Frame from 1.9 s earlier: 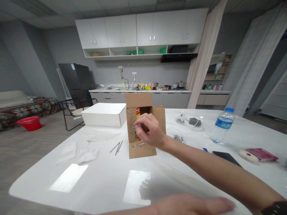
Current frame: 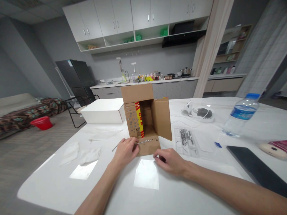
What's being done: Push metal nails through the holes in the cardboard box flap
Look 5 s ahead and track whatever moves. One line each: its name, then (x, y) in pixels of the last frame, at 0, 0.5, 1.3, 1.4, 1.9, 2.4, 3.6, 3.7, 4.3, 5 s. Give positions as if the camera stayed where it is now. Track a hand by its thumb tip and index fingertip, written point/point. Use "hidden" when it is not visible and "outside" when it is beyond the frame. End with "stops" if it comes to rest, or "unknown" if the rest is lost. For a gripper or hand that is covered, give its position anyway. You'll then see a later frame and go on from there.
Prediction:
metal nail: hidden hidden hidden hidden (140, 143) (141, 157) (144, 158) (145, 157) (148, 155) (148, 155)
left hand: (136, 145)/(137, 144) (136, 146)/(137, 145) (136, 145)/(136, 145) (136, 145)/(136, 145) (135, 144)/(135, 145) (144, 151)/(145, 154) (145, 156)/(147, 158) (145, 155)/(146, 157) (141, 146)/(141, 145) (139, 143)/(139, 144)

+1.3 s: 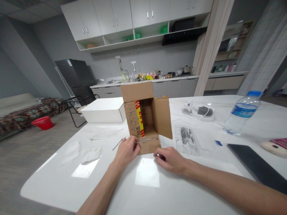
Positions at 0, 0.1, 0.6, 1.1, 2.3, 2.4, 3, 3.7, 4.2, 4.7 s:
metal nail: hidden hidden (140, 141) (141, 156) (145, 156) (145, 155) (148, 154) stops
left hand: (136, 144)/(137, 143) (136, 144)/(137, 143) (135, 142)/(135, 144) (144, 150)/(146, 152) (145, 155)/(147, 156) (145, 154)/(147, 156) (141, 145)/(141, 144) (139, 142)/(140, 143) stops

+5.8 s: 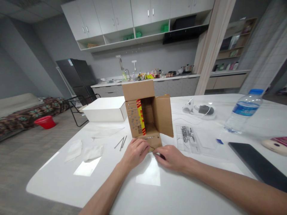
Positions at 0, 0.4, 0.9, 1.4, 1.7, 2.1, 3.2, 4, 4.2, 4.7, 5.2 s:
metal nail: hidden hidden hidden hidden hidden hidden hidden (147, 139) (149, 143) (151, 145) (153, 147)
left hand: (147, 147)/(149, 148) (147, 150)/(149, 152) (148, 151)/(150, 153) (149, 151)/(149, 152) (145, 145)/(146, 145) (142, 142)/(144, 141) (142, 143)/(145, 141) (143, 143)/(145, 142) (145, 144)/(148, 144) (147, 146)/(148, 146) (148, 147)/(149, 149)

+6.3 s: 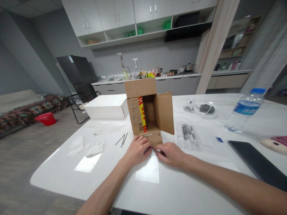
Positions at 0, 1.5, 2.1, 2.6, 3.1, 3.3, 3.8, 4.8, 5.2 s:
metal nail: hidden hidden hidden hidden (145, 136) (148, 136) (153, 142) (152, 147) (152, 148)
left hand: (150, 147)/(150, 148) (144, 138)/(145, 138) (143, 137)/(144, 137) (145, 139)/(145, 139) (143, 137)/(143, 138) (144, 138)/(145, 139) (147, 142)/(148, 144) (149, 147)/(151, 149) (150, 148)/(150, 149)

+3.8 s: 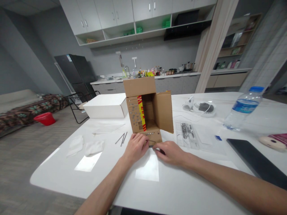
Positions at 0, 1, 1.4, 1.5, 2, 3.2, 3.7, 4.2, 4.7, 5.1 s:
left hand: (147, 141)/(148, 142) (148, 146)/(150, 147) (149, 147)/(150, 148) (149, 147)/(150, 148) (147, 141)/(149, 141) (145, 141)/(148, 138) (145, 140)/(148, 138) (144, 139)/(147, 136) stops

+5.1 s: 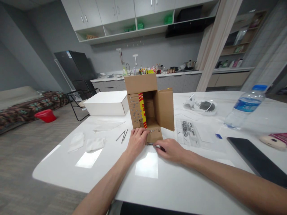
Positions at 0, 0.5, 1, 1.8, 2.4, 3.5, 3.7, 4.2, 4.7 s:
metal nail: hidden hidden hidden (146, 132) (152, 138) (152, 142) (152, 143) (154, 142) (154, 142)
left hand: (145, 135)/(149, 133) (145, 135)/(148, 133) (144, 134)/(146, 133) (143, 133)/(145, 132) (146, 138)/(148, 138) (148, 143)/(150, 144) stops

